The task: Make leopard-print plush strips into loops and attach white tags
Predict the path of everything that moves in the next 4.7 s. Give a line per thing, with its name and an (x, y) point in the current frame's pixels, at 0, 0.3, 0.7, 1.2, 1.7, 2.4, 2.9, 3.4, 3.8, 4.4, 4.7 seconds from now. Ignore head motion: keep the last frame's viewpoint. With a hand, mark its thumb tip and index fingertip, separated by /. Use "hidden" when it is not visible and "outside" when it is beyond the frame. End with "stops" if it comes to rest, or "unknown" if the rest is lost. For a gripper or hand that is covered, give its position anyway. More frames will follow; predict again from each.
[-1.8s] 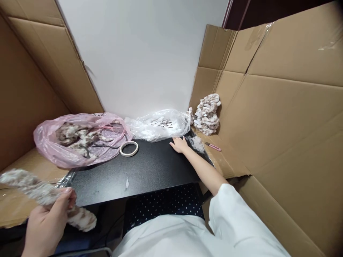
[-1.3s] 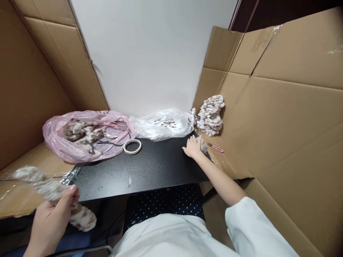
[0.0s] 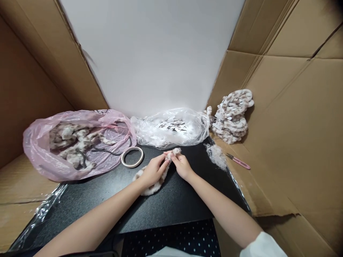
leopard-print plush strip: (148, 188) (149, 189) (150, 190) (153, 194) (153, 195) (150, 197) stops
right hand: (170, 154)/(163, 156) (176, 149)/(173, 150) (171, 155)/(170, 154) (171, 156)/(169, 154) (169, 157)/(169, 156) (172, 155)/(170, 156) (175, 152)/(172, 152) (180, 150)/(180, 148) (183, 150)/(184, 146) (172, 155)/(171, 157) (173, 154)/(170, 154)

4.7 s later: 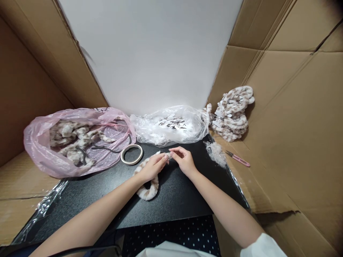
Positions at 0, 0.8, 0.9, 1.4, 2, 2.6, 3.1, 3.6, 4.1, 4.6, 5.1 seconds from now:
right hand: (171, 151)/(169, 151) (216, 135)/(217, 137) (218, 135)/(218, 137) (209, 133)/(206, 130) (169, 151)/(169, 152) (166, 156)/(166, 155) (167, 154)/(167, 153) (168, 153)/(168, 152) (174, 148)/(174, 147) (169, 152)/(170, 152) (172, 151)/(173, 149)

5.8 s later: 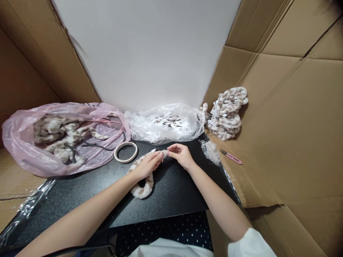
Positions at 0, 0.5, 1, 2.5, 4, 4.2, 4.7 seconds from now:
right hand: (165, 154)/(169, 149) (166, 154)/(169, 149) (165, 154)/(169, 150) (214, 132)/(210, 139) (214, 135)/(214, 135) (214, 135)/(214, 133) (209, 135)/(210, 133)

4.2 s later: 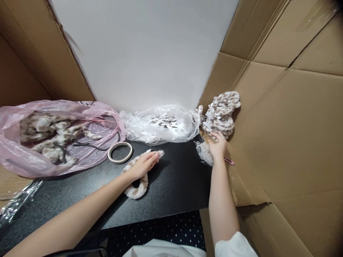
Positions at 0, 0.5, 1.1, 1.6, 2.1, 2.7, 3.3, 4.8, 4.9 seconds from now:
right hand: (208, 137)/(208, 135) (204, 136)/(205, 135) (203, 134)/(202, 136) (203, 136)/(202, 134) (208, 137)/(205, 135) (184, 131)/(181, 129) (164, 125)/(166, 122) (162, 150)/(163, 154) (161, 151)/(162, 154)

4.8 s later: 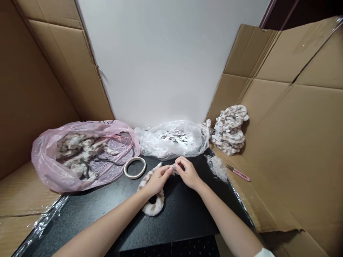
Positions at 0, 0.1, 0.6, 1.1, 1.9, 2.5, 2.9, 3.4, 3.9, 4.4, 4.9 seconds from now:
leopard-print plush strip: (153, 210) (153, 211) (152, 210) (152, 209) (146, 204) stops
white tag: (174, 169) (174, 171) (174, 177) (174, 171) (173, 173) (174, 177) (171, 172) (174, 174) (173, 178) (178, 180) (179, 180)
right hand: (175, 165)/(176, 169) (174, 166)/(175, 169) (166, 175)/(170, 171) (168, 169)/(168, 166) (174, 167)/(173, 165) (174, 168)/(173, 167) (173, 171)/(171, 171) (170, 175)/(166, 170) (170, 176)/(168, 173) (172, 175)/(171, 173) (173, 177)/(172, 172)

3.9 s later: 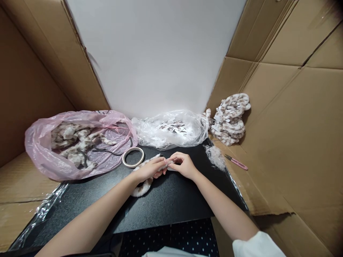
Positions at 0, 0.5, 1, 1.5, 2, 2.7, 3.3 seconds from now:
left hand: (170, 161)/(165, 166) (170, 161)/(166, 162) (170, 162)/(169, 160) (171, 160)/(168, 165) (172, 162)/(168, 169) (171, 161)/(168, 159) unknown
right hand: (168, 165)/(166, 162) (169, 165)/(169, 162) (171, 166)/(170, 161) (170, 164)/(170, 160) (170, 166)/(169, 162) (170, 165)/(169, 161) (137, 167)/(135, 165)

